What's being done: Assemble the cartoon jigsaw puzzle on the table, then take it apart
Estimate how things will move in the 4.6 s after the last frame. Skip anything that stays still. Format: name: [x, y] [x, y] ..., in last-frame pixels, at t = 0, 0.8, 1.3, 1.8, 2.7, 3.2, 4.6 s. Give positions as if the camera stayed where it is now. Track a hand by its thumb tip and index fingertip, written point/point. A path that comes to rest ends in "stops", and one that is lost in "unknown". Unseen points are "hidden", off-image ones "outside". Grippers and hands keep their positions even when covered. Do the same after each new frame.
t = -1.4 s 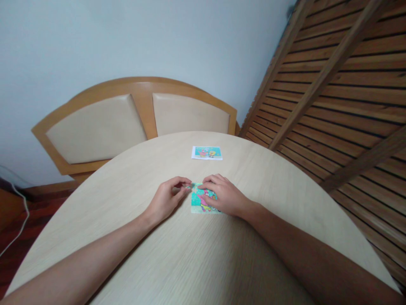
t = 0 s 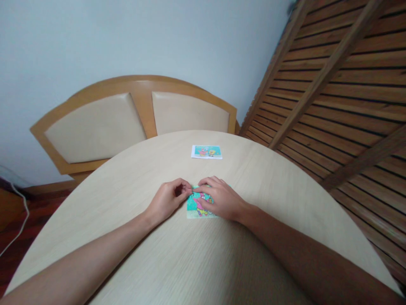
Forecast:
cartoon jigsaw puzzle: [209, 202] [209, 202] [209, 203] [208, 203] [216, 191] [238, 169] [239, 168]
left hand: [191, 192]/[191, 192] [191, 191]/[191, 190] [189, 191]/[190, 191] [188, 196]/[189, 195] [193, 195]/[197, 182] [193, 195]/[193, 179] [206, 210]/[207, 189]
right hand: [199, 200]/[192, 192] [198, 200]/[192, 192] [198, 200]/[193, 192] [195, 203]/[191, 197] [202, 199]/[200, 185] [229, 176]/[224, 166] unknown

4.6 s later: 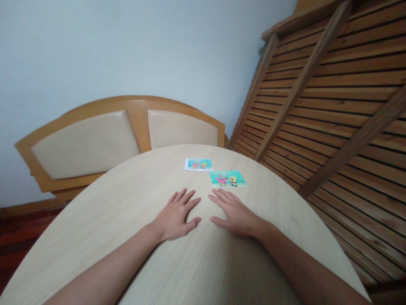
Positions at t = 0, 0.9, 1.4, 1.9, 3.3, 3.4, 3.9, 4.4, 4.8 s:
cartoon jigsaw puzzle: [228, 179] [219, 185] [207, 206] [208, 213] [211, 217] stops
left hand: [199, 221]/[200, 200] [198, 218]/[198, 193] [197, 227]/[198, 193] [196, 231]/[204, 197] [200, 235]/[207, 201] [200, 235]/[207, 201] [200, 238]/[211, 204] [201, 225]/[208, 202] [204, 225]/[208, 207]

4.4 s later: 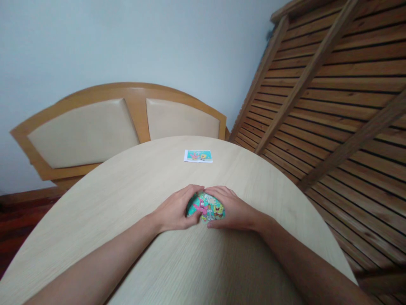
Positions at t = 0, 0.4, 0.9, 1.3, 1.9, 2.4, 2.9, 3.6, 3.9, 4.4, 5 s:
left hand: [199, 213]/[206, 191] [202, 214]/[207, 196] [201, 213]/[205, 203] [199, 196]/[197, 200] [202, 212]/[206, 194] [196, 193]/[198, 194] [190, 191]/[199, 187] [202, 206]/[207, 198] [198, 196]/[201, 194] [186, 213]/[191, 193] [188, 206]/[190, 205]
right hand: [208, 229]/[203, 193] [208, 222]/[203, 199] [208, 203]/[205, 206] [205, 216]/[203, 190] [209, 200]/[207, 199] [208, 194]/[204, 195] [213, 191]/[205, 186] [208, 209]/[202, 200] [213, 203]/[202, 197] [215, 205]/[214, 186] [211, 216]/[210, 201]

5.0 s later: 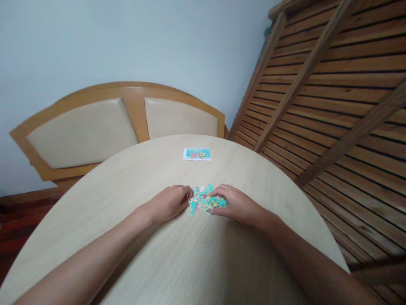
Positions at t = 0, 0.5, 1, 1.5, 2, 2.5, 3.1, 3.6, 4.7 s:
left hand: [187, 203]/[190, 203] [194, 196]/[197, 195] [196, 198]/[199, 201] [203, 200]/[201, 197] [200, 190]/[199, 196] [200, 206]/[203, 194] [199, 193]/[199, 192] [197, 187]/[196, 188] [195, 190]/[199, 191]
right hand: [210, 212]/[209, 198] [209, 213]/[209, 204] [214, 217]/[210, 206] [206, 204]/[205, 198] [207, 195]/[203, 185] [210, 193]/[207, 199] [216, 189]/[210, 195] [208, 214]/[206, 204] [215, 211]/[210, 208]

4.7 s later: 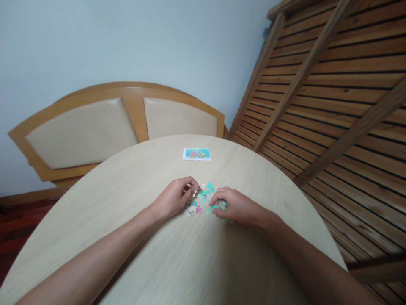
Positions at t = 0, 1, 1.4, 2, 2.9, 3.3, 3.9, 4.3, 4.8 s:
cartoon jigsaw puzzle: [206, 202] [208, 202] [208, 205] [207, 206] [208, 206] stops
left hand: [195, 189]/[199, 191] [199, 200]/[202, 190] [193, 199]/[201, 196] [191, 189]/[193, 189] [189, 203]/[196, 198] [191, 193]/[196, 193] [203, 207]/[209, 202] [200, 193]/[202, 195] [197, 189]/[198, 190]
right hand: [215, 211]/[210, 207] [212, 192]/[206, 187] [212, 201]/[204, 194] [214, 207]/[209, 198] [217, 210]/[213, 199] [212, 198]/[210, 198] [216, 195]/[213, 196] [212, 200]/[209, 199] [210, 205]/[208, 205]

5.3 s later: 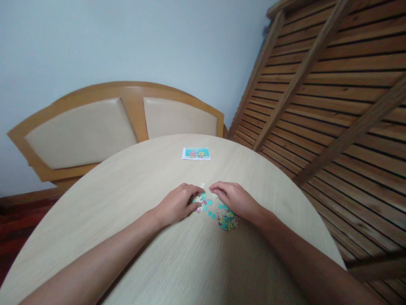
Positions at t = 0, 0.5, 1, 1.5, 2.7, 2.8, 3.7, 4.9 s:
left hand: [200, 204]/[205, 194] [192, 187]/[198, 184] [192, 188]/[198, 182] [196, 186]/[198, 185] [190, 209]/[195, 201] [190, 205]/[196, 203] [191, 222]/[199, 200] [203, 206]/[206, 189]
right hand: [215, 190]/[208, 191] [225, 219]/[216, 207] [217, 196]/[212, 198] [221, 186]/[214, 183] [223, 192]/[217, 194] [223, 193]/[217, 195] [207, 230]/[199, 194] [202, 213]/[200, 197]

